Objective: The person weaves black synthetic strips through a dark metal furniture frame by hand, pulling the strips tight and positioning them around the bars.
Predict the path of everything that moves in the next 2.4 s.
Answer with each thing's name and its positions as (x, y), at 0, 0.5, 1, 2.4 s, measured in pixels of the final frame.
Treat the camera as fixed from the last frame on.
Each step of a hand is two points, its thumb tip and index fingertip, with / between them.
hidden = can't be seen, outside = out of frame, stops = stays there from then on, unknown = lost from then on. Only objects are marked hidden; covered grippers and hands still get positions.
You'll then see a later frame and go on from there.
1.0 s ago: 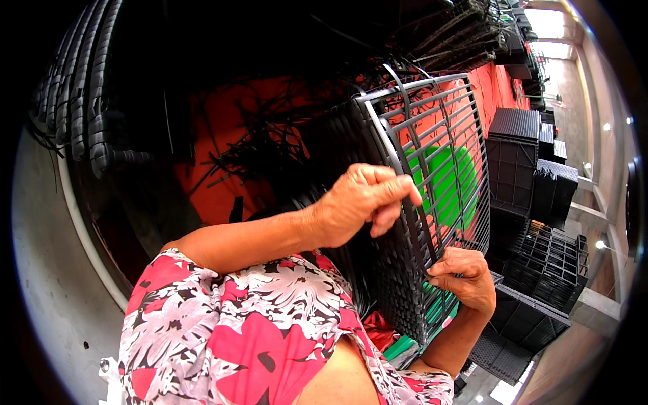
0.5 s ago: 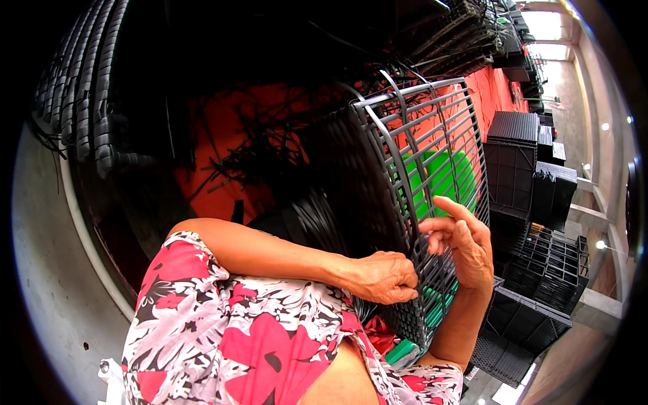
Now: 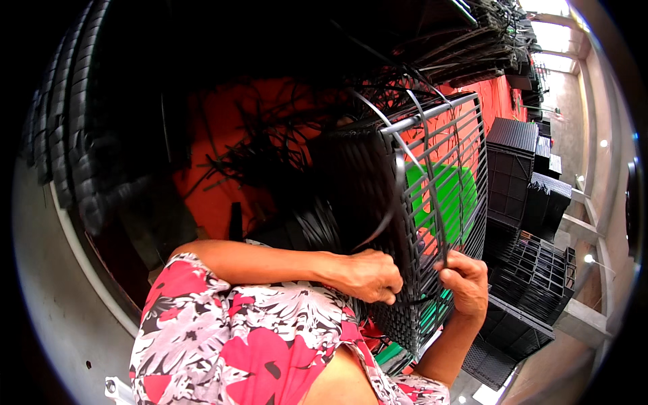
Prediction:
long black synthetic weaving strip: (437, 218) (413, 266) (480, 209) (493, 248)
left hand: (390, 298)/(389, 290) (301, 134)/(340, 146) (371, 168)/(374, 137) (346, 129)/(357, 115)
right hand: (439, 275)/(436, 267) (476, 304)/(473, 301) (492, 318)/(489, 315) (526, 326)/(524, 322)

